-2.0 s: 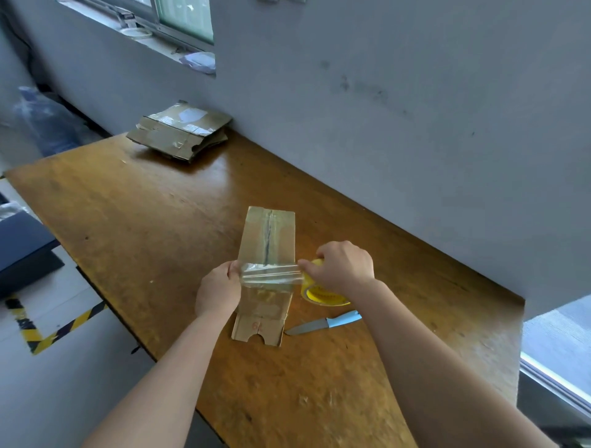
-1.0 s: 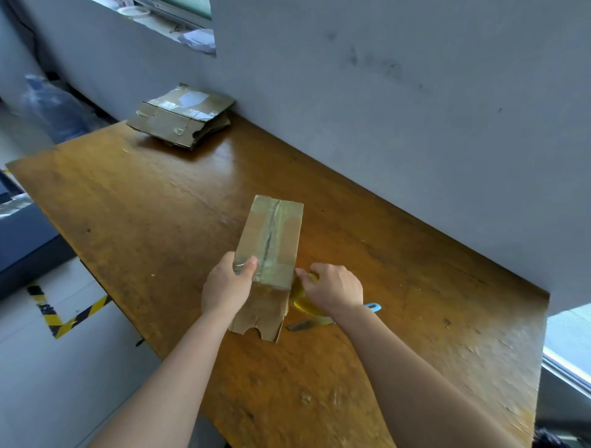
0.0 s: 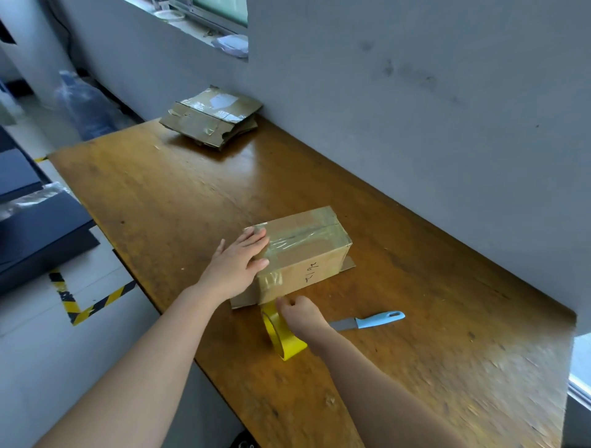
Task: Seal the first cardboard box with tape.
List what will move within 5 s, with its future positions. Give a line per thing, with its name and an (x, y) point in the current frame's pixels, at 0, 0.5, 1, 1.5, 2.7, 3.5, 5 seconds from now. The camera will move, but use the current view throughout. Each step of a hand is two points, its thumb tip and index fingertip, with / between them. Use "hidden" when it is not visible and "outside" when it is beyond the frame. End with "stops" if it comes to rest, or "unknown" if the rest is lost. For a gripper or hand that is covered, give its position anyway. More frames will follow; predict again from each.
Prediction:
yellow tape roll: (283, 331) (279, 323) (279, 317) (278, 314) (276, 325) (265, 322) (252, 299)
blue-handled knife: (360, 323) (360, 323) (360, 323) (354, 332) (317, 278) (333, 334) (337, 340)
left hand: (265, 256)/(269, 233) (273, 278)/(267, 231) (265, 295)/(240, 269) (273, 290)/(258, 287) (277, 292)/(263, 292) (274, 294)/(262, 290) (260, 275)/(253, 265)
right hand: (277, 291)/(281, 300) (273, 282)/(279, 298) (291, 298)/(287, 295) (368, 328)/(358, 321) (296, 276)/(306, 277) (322, 328)/(331, 317) (256, 268)/(254, 267)

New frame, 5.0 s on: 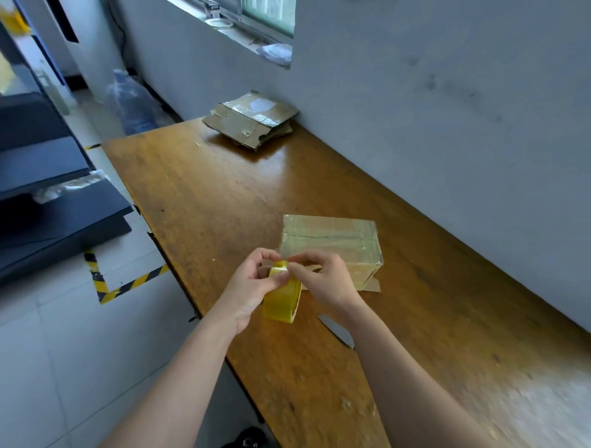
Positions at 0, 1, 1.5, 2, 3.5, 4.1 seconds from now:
small taped cardboard box: (332, 248) (332, 248) (332, 247) (306, 239) (288, 259) (288, 259)
yellow tape roll: (283, 293) (332, 273) (371, 276) (364, 307) (308, 254) (306, 253)
left hand: (293, 270)/(287, 260) (315, 240)/(313, 247) (348, 249)/(350, 233) (321, 245)/(304, 236) (281, 227)/(279, 233) (256, 235)/(256, 243)
right hand: (289, 264)/(286, 263) (329, 250)/(329, 230) (372, 242)/(366, 237) (352, 272)/(349, 275) (282, 230)/(295, 205) (283, 221)/(303, 233)

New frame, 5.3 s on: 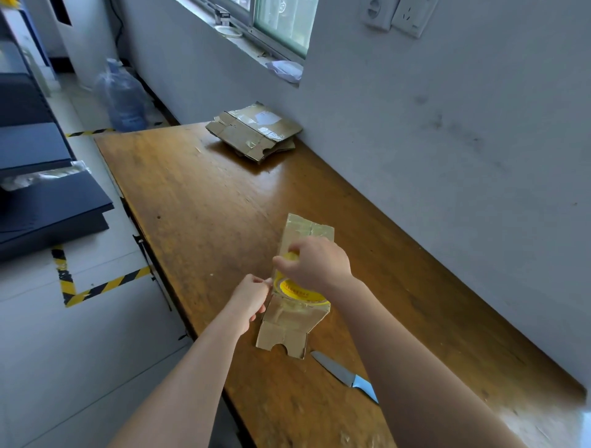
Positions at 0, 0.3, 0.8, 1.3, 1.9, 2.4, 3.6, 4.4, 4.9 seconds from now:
small taped cardboard box: (297, 286) (297, 286) (305, 285) (308, 283) (314, 283) (316, 281) (311, 259) stops
yellow tape roll: (301, 280) (302, 281) (309, 279) (348, 292) (364, 324) (345, 319) (282, 334) (282, 327) (282, 326)
left hand: (267, 280)/(266, 289) (266, 271)/(270, 272) (275, 274)/(282, 272) (277, 267)/(278, 263) (277, 268)/(277, 262) (282, 266)/(278, 268) (271, 278)/(276, 249) (281, 300)/(265, 293) (280, 305)/(275, 295)
right hand: (275, 250)/(289, 260) (275, 250)/(291, 261) (293, 246)/(306, 270) (327, 255)/(340, 276) (346, 283)/(361, 307) (341, 286)/(345, 309) (279, 297)/(280, 308) (285, 303)/(283, 305) (348, 365)/(345, 361)

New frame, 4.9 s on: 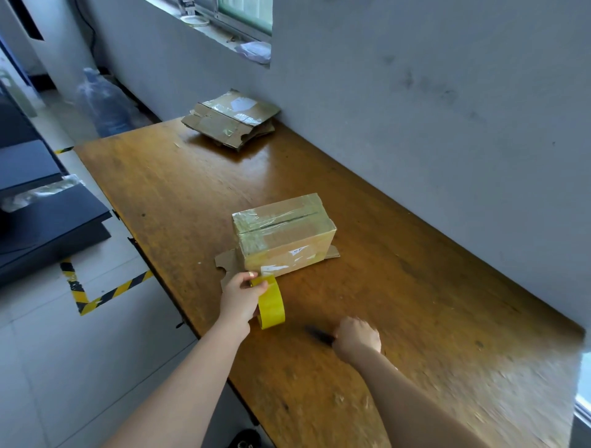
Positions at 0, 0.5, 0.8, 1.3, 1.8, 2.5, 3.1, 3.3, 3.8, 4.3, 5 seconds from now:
small taped cardboard box: (284, 235) (284, 235) (284, 235) (284, 235) (284, 235) (286, 233) (286, 235) (287, 237) (289, 241) (292, 248) (305, 246)
yellow tape roll: (269, 302) (268, 303) (265, 302) (256, 308) (254, 303) (255, 311) (254, 306) (256, 312) (246, 308) (252, 319) (252, 319)
blue-handled knife: (344, 343) (309, 265) (303, 249) (314, 283) (323, 324) stops
left hand: (264, 282)/(259, 273) (264, 277)/(255, 277) (263, 277)/(256, 278) (261, 282)/(259, 281) (252, 274)/(255, 276) (258, 281)/(261, 284) (255, 273)/(253, 288) (260, 279)/(252, 285) (263, 315)/(262, 294) (230, 278)/(236, 276) (293, 262)/(270, 239)
right hand: (340, 332)/(337, 329) (301, 277)/(295, 275) (287, 263)/(283, 264) (298, 281)/(294, 279) (270, 268)/(279, 240) (256, 275)/(263, 244) (272, 272)/(260, 237) (268, 270)/(257, 235) (276, 267)/(263, 238) (274, 285)/(272, 262) (311, 250)/(342, 237)

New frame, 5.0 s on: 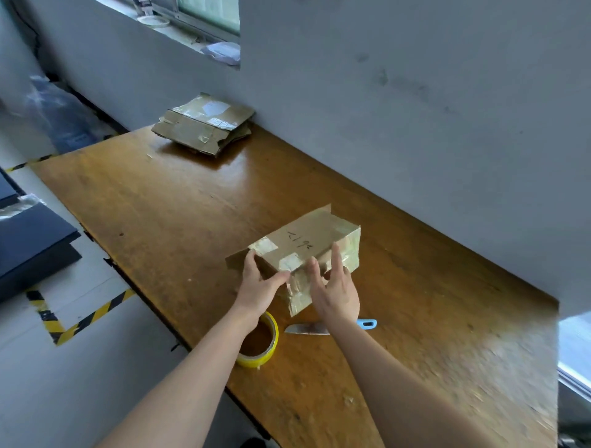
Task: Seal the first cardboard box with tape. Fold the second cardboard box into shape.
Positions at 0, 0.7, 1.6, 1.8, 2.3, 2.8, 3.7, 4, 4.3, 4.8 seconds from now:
small taped cardboard box: (303, 254) (304, 256) (334, 243) (341, 249) (415, 273) (502, 313) (525, 297) (550, 287) (540, 305) (540, 305)
left hand: (290, 270)/(263, 249) (288, 273)/(264, 257) (322, 273)/(309, 240) (329, 282)/(321, 248) (399, 299)/(403, 269) (512, 336)/(525, 306) (534, 331)/(549, 293) (499, 307)/(496, 280) (404, 271)/(400, 248) (172, 234)/(174, 214)
right hand: (308, 256)/(336, 239) (299, 271)/(328, 237) (351, 246)/(360, 240) (373, 283)/(366, 259) (445, 332)/(441, 300) (570, 373)/(563, 345) (580, 351)/outside (554, 319)/(569, 294) (459, 292)/(468, 268) (256, 244)/(265, 215)

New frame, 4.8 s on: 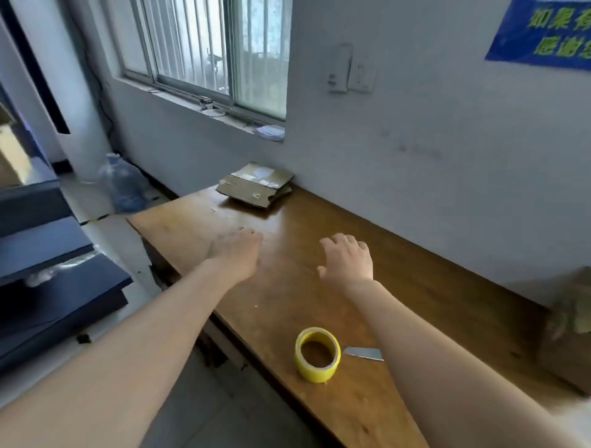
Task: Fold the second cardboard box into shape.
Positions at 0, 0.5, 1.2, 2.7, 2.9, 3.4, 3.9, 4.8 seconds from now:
flattened cardboard box with white label: (255, 183) (255, 183) (255, 183) (267, 187) (264, 197) (267, 212) (277, 219) (296, 194)
flattened brown cardboard box: (281, 192) (281, 192) (281, 192) (233, 205) (232, 215) (226, 206) (232, 197) (232, 197)
left hand: (255, 256)/(255, 242) (186, 219)/(183, 209) (205, 191)/(205, 186) (232, 184)/(229, 184) (229, 196)/(226, 195) (214, 193)/(232, 196) (234, 222)/(236, 223) (255, 183)/(255, 187)
right hand: (316, 264)/(321, 242) (236, 219)/(240, 206) (240, 195)/(247, 190) (273, 197)/(282, 192) (272, 203)/(286, 200) (272, 221)/(291, 225) (282, 226)/(299, 232) (295, 209)/(304, 207)

